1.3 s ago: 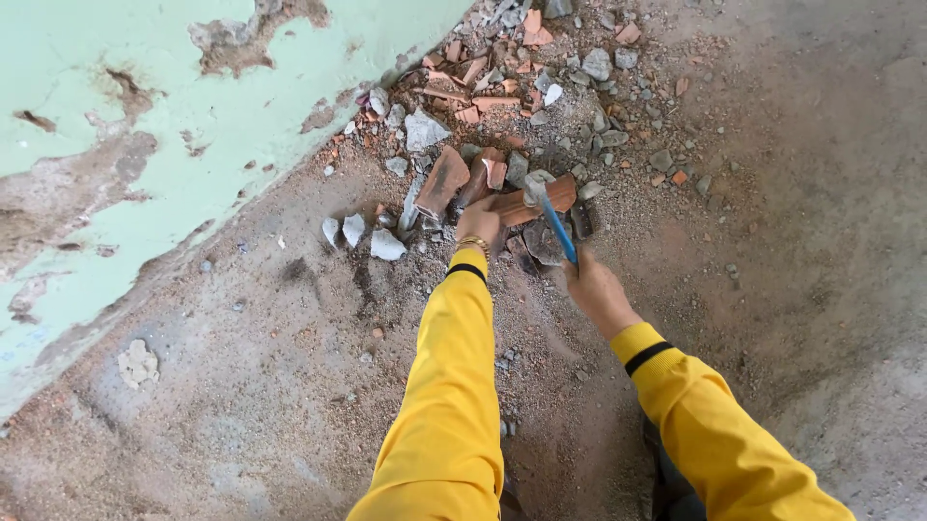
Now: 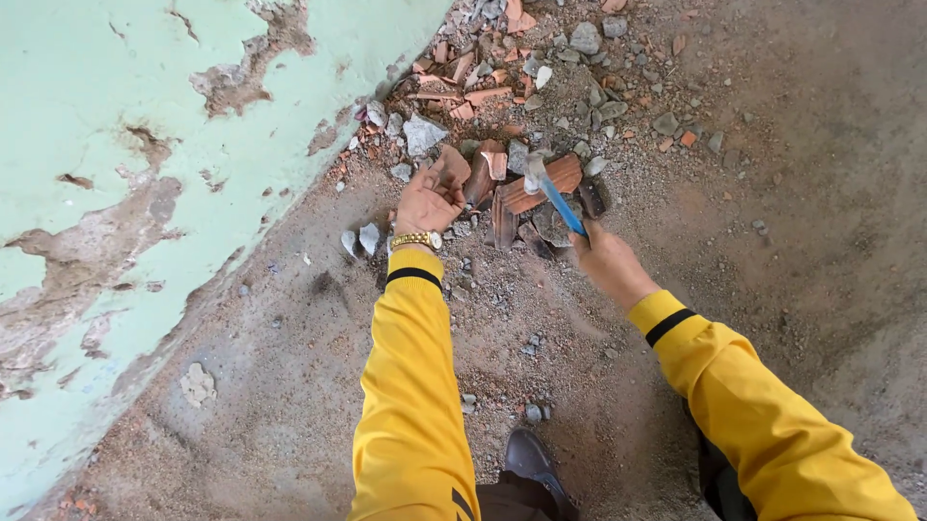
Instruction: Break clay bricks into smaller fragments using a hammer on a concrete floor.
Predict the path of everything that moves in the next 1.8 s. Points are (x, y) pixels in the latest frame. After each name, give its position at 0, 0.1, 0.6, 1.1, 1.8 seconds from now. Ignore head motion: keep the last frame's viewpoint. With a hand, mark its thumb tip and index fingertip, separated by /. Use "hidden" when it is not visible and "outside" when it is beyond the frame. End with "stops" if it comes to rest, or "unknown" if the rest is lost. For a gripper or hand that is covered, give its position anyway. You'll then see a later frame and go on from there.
blue-handled hammer: (555, 197) (553, 195) (511, 177) (454, 174) (445, 186)
flat brown brick fragment: (450, 171) (447, 170) (440, 178) (434, 185) (436, 190)
left hand: (422, 163)/(441, 163) (417, 167)/(435, 168) (444, 207)/(407, 195) (443, 213)/(422, 218) (444, 216)/(421, 221)
right hand: (574, 237)/(584, 228) (573, 238)/(583, 232) (535, 225)/(547, 220) (487, 224)/(493, 210) (484, 225)/(483, 204)

